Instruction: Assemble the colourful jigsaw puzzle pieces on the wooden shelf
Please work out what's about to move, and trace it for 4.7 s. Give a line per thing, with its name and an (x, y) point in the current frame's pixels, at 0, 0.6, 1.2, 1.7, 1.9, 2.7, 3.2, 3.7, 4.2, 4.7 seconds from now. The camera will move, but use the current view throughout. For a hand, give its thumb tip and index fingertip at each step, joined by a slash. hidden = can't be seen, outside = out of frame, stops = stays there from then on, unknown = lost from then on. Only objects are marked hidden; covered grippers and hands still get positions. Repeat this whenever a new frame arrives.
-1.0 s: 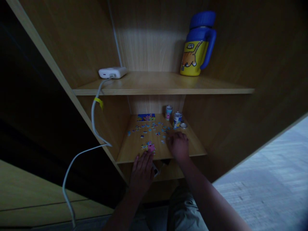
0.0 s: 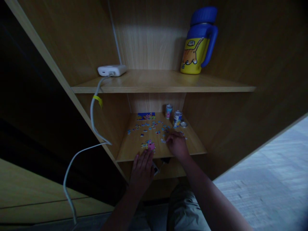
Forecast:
small pale blue jigsaw piece: (164, 141) (162, 140) (162, 141) (166, 140) (166, 140) (162, 138) (154, 144) stops
right hand: (170, 140)/(167, 142) (163, 142)/(165, 142) (162, 143)/(165, 143) (165, 139)/(164, 141) (167, 138)/(167, 139) (163, 138)/(161, 136) (156, 144)/(154, 144) (156, 144)/(154, 144) (156, 144)/(155, 145) (162, 137)/(160, 139)

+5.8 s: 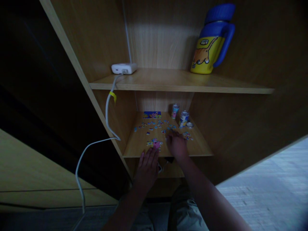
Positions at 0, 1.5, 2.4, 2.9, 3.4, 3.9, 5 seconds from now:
right hand: (169, 137)/(168, 138) (163, 140)/(166, 141) (164, 138)/(163, 139) (163, 142)/(163, 142) (162, 143)/(162, 143) (161, 144)/(160, 145) (166, 137)/(166, 142)

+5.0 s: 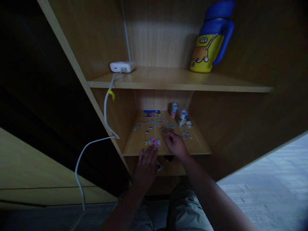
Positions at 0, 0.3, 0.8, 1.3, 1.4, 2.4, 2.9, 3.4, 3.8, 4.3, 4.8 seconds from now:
right hand: (165, 135)/(165, 140) (162, 138)/(163, 142) (160, 145)/(159, 146) (169, 137)/(166, 137) (168, 137)/(166, 137) (174, 134)/(172, 136) (171, 140)/(170, 141) (169, 140)/(169, 141) (178, 135)/(182, 130) (176, 136)/(178, 131) (179, 136)/(175, 133)

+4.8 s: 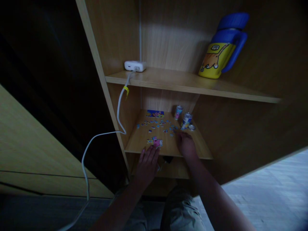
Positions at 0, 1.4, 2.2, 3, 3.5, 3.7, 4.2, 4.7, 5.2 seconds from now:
right hand: (181, 138)/(177, 135) (174, 138)/(178, 139) (174, 138)/(178, 138) (175, 137)/(177, 139) (176, 138)/(178, 139) (176, 138)/(178, 140) (178, 136)/(180, 136) stops

